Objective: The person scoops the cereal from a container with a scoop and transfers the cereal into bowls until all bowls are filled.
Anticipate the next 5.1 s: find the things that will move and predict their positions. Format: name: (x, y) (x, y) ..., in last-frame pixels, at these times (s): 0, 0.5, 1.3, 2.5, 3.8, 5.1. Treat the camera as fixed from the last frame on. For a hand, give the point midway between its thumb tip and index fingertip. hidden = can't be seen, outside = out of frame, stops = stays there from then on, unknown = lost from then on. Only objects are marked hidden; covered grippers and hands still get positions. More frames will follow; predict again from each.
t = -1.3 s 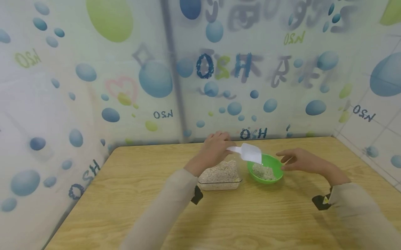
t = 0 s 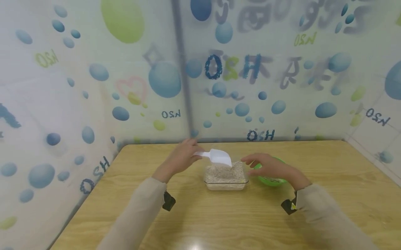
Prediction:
white plastic scoop: (217, 157) (213, 162) (210, 161) (224, 167) (227, 167) (230, 160)
left hand: (200, 155) (196, 158) (198, 156) (208, 164) (210, 167) (213, 160)
right hand: (242, 167) (241, 168) (240, 170) (240, 170) (240, 170) (253, 163)

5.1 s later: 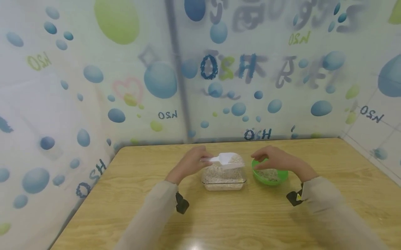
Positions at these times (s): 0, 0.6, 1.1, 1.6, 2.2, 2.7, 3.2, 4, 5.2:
white plastic scoop: (227, 160) (241, 157) (246, 158) (249, 157) (249, 155) (250, 154) (253, 155) (246, 151) (208, 158)
left hand: (210, 161) (224, 157) (230, 157) (233, 156) (234, 150) (237, 148) (240, 148) (229, 149) (193, 154)
right hand: (250, 162) (270, 159) (278, 164) (279, 166) (278, 166) (278, 166) (278, 166) (266, 163) (238, 169)

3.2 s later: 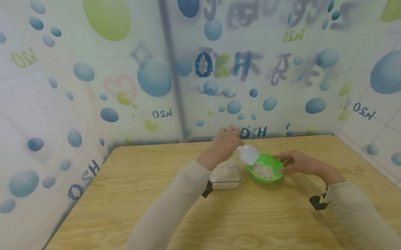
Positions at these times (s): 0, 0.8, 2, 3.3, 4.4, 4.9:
white plastic scoop: (248, 153) (242, 150) (204, 157) (205, 164) (213, 168) (216, 169)
left hand: (236, 146) (224, 148) (188, 154) (193, 157) (198, 167) (203, 169)
right hand: (273, 164) (261, 161) (234, 168) stops

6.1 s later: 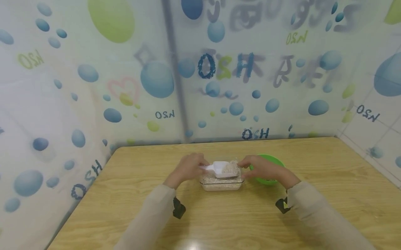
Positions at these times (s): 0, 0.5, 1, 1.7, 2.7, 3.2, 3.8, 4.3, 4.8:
white plastic scoop: (222, 169) (218, 164) (226, 160) (243, 157) (257, 159) (261, 163) (262, 165) (262, 166) (256, 160)
left hand: (206, 170) (203, 165) (210, 161) (228, 158) (242, 158) (248, 160) (247, 160) (249, 157) (242, 153)
right hand: (236, 171) (236, 170) (251, 162) (273, 161) (276, 166) stops

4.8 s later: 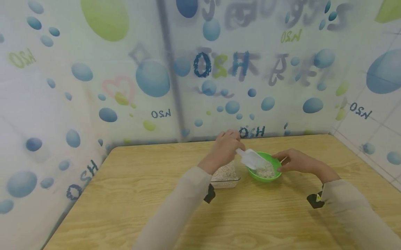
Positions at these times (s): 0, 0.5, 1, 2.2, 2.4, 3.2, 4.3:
white plastic scoop: (252, 158) (244, 152) (226, 147) (200, 160) (199, 161) (209, 164) (217, 169)
left hand: (238, 151) (230, 148) (211, 148) (188, 156) (188, 154) (197, 160) (206, 169)
right hand: (271, 163) (272, 160) (259, 159) (231, 165) stops

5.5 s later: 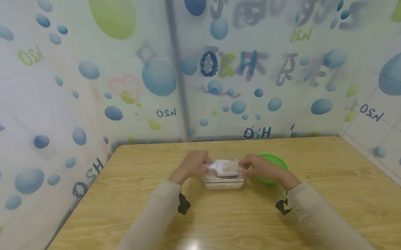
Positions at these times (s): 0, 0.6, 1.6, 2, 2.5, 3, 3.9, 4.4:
white plastic scoop: (223, 167) (220, 162) (240, 153) (248, 154) (254, 157) stops
left hand: (208, 169) (205, 163) (225, 154) (234, 154) (240, 156) (246, 155) (244, 149) (243, 146)
right hand: (237, 168) (237, 169) (265, 158) (275, 160) (279, 165) stops

